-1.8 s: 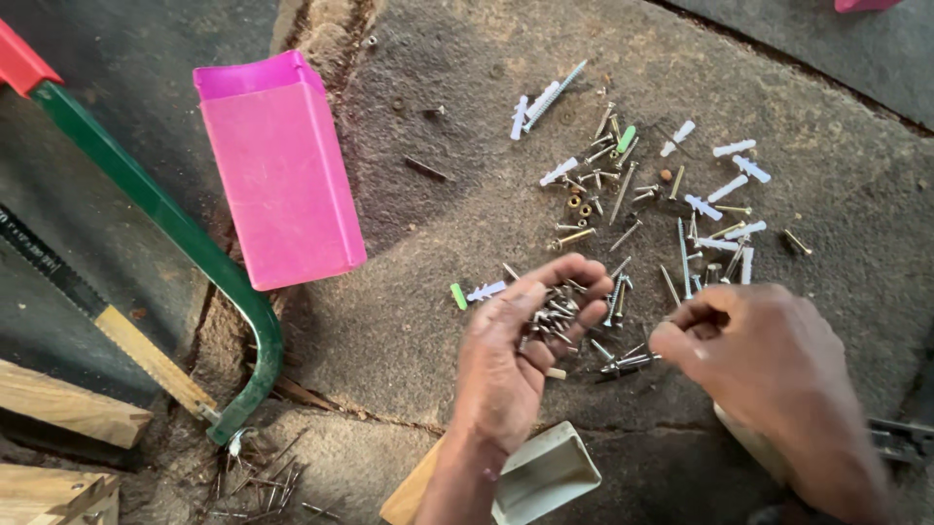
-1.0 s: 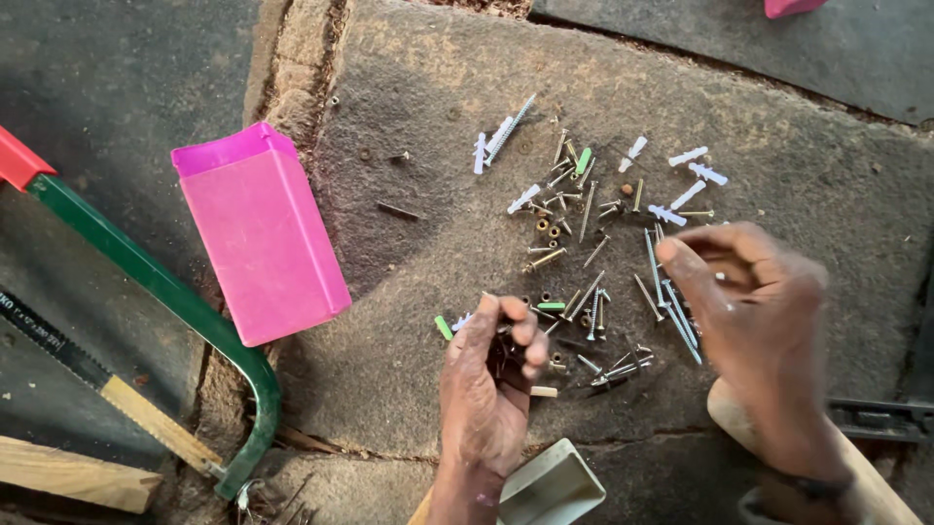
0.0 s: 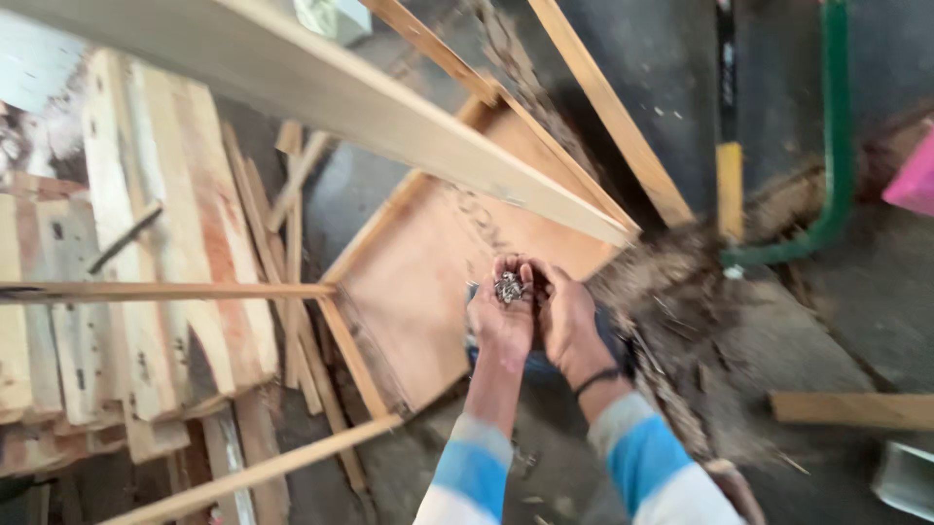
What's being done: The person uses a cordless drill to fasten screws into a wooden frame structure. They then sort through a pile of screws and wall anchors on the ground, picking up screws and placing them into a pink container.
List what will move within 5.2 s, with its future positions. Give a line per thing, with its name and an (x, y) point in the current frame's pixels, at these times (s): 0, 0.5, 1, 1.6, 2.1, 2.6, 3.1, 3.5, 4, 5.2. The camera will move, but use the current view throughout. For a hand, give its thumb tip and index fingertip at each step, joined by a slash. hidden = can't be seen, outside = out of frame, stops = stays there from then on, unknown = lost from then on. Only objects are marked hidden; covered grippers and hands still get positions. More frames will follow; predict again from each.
pink plastic container: (916, 175) (916, 175) (916, 175) outside (887, 216) outside outside outside outside (871, 340)
handful of small screws: (508, 287) (492, 211) stops
short flat wooden strip: (854, 410) (854, 410) (854, 410) (854, 410) (854, 410) (854, 410) (854, 410) (856, 425) (869, 463) (869, 463)
left hand: (483, 259)/(503, 242) (425, 199)/(479, 187) (468, 253)/(477, 241) outside outside/(877, 199) outside/(924, 241) outside outside outside (857, 383)/outside
right hand: (537, 225)/(510, 225) (515, 172)/(486, 186) outside outside outside outside outside (881, 442)/outside outside outside

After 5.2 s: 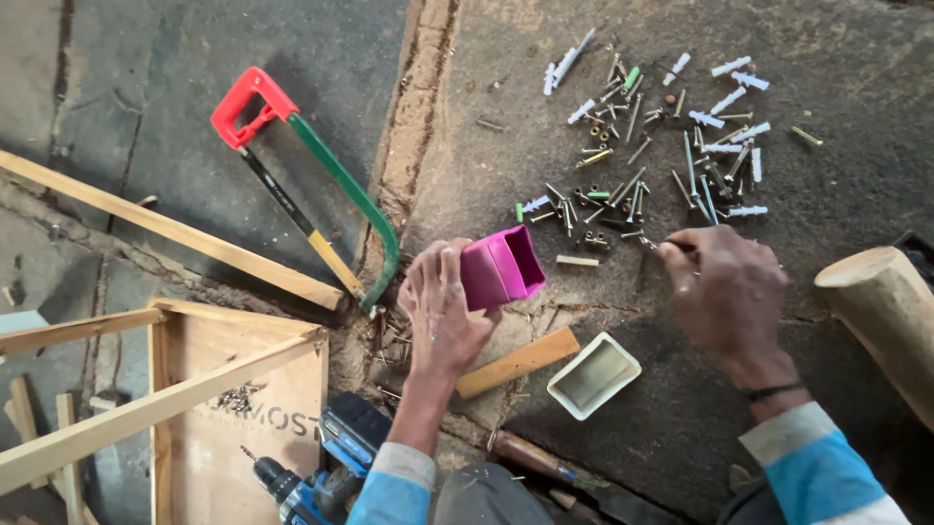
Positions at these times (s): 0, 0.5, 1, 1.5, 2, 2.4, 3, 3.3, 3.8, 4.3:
pink plastic container: (493, 270) (522, 270) (508, 240) (520, 239) (511, 238) (509, 233) (522, 239) (510, 239) stops
left hand: (497, 307)/(466, 241) (528, 298)/(493, 237) (535, 274)/(486, 212) (523, 284)/(508, 206) (526, 275)/(496, 201) (529, 276)/(491, 199) (530, 283)/(510, 206) (515, 285)/(495, 206) (517, 280)/(494, 201) (520, 281)/(501, 205)
right hand: (665, 252)/(678, 244) (627, 241)/(623, 227) (672, 248)/(692, 234) (646, 230)/(654, 207) (660, 220)/(668, 211) (642, 223)/(668, 194) (631, 228)/(635, 214) (626, 211)/(624, 185) (655, 219)/(680, 218) (623, 219)/(628, 214)

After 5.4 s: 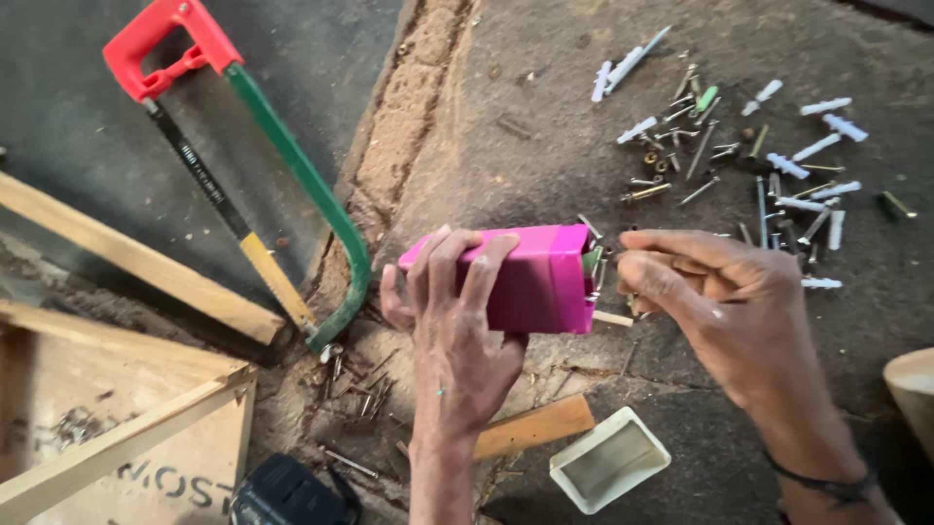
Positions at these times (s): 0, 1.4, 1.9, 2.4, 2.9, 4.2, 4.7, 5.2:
pink plastic container: (514, 279) (455, 261) (457, 260) (444, 260) (452, 261) (503, 257) stops
white wall anchor: hidden (567, 233) (567, 233) (567, 233) (587, 225) hidden hidden hidden
left hand: (506, 335)/(503, 241) (482, 304)/(421, 220) (484, 308)/(428, 223) (470, 303)/(413, 222) (481, 307)/(426, 221) (513, 311)/(485, 218) (514, 303)/(488, 214) (517, 312)/(494, 214)
right hand: (649, 271)/(645, 245) (584, 255)/(601, 231) (612, 229)/(623, 217) (580, 221)/(578, 198) (600, 245)/(629, 241) (648, 226)/(644, 218) (629, 218)/(626, 200) (637, 240)/(635, 220)

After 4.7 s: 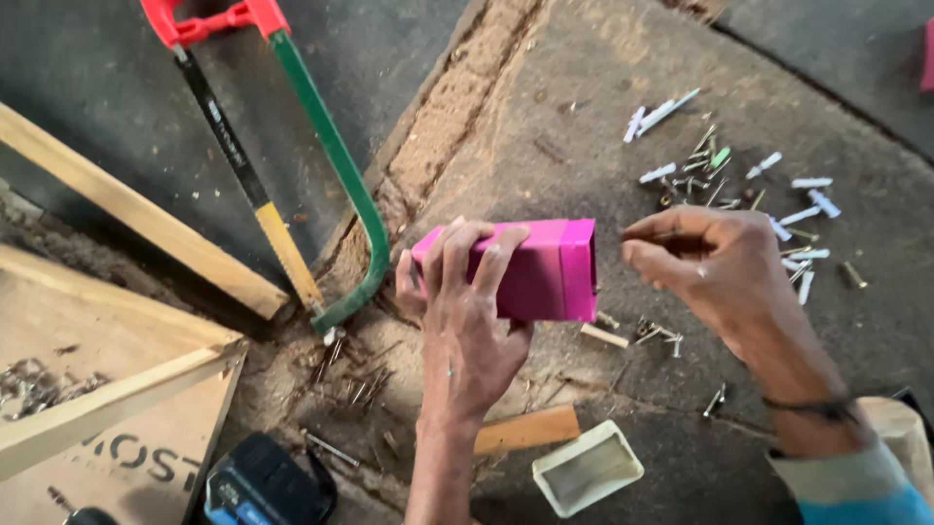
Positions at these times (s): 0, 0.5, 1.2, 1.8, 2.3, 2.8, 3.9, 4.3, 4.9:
pink plastic container: (522, 270) (524, 275) (530, 274) (533, 271) (532, 267) (531, 266) (519, 259) (518, 254) (507, 244)
long silver screw: (670, 111) (670, 111) (670, 111) (670, 111) (670, 111) (670, 111) (671, 141) (628, 189) (590, 235)
left hand: (522, 314)/(520, 229) (521, 324)/(525, 230) (523, 323)/(532, 235) (529, 326)/(529, 234) (541, 320)/(521, 228) (538, 320)/(520, 227) (537, 310)/(503, 219) (534, 308)/(495, 217) (528, 297)/(462, 210)
right hand: (634, 253)/(633, 237) (636, 273)/(635, 255) (695, 235)/(701, 222) (696, 214)/(720, 216) (698, 169)/(696, 145) (675, 214)/(701, 209) (665, 151)/(674, 144) (634, 203)/(634, 188) (632, 136)/(641, 129)

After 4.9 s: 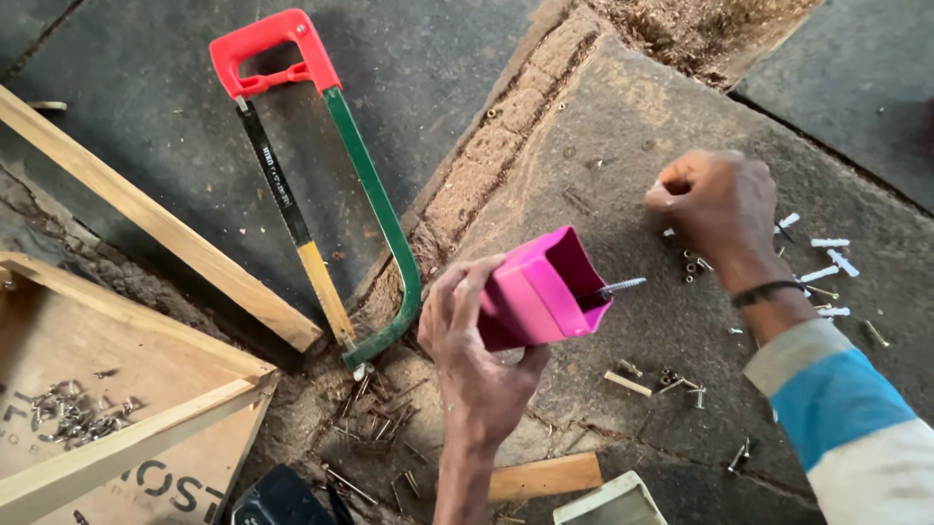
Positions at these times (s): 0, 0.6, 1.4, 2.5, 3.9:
long silver screw: (616, 287) (583, 290) (577, 282) (603, 295) (608, 300)
white wall anchor: (668, 232) hidden hidden (676, 235) (646, 260)
left hand: (554, 343)/(495, 258) (538, 346)/(491, 260) (535, 339)/(477, 257) (549, 345)/(503, 260) (557, 352)/(515, 262)
right hand: (653, 191)/(661, 184) (621, 282)/(611, 273) (601, 165)/(610, 160) (679, 254)/(697, 238) (703, 274)/(711, 266)

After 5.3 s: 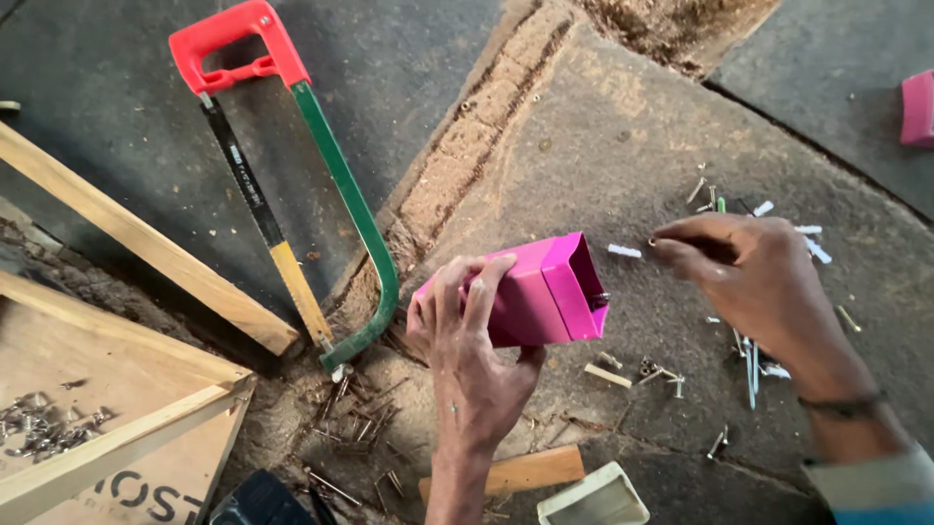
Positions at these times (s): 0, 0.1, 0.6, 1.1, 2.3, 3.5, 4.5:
pink plastic container: (530, 293) (528, 292) (527, 292) (527, 292) (543, 287) (568, 261) (568, 261)
left hand: (538, 345)/(504, 258) (539, 347)/(500, 257) (543, 345)/(502, 259) (543, 346)/(501, 259) (554, 340)/(495, 256) (515, 331)/(488, 282) (522, 333)/(495, 283)
right hand: (664, 260)/(666, 241) (662, 251)/(667, 232) (664, 259)/(668, 242) (653, 247)/(654, 227) (679, 235)/(677, 220) (639, 159)/(643, 137) (511, 82)/(509, 78)

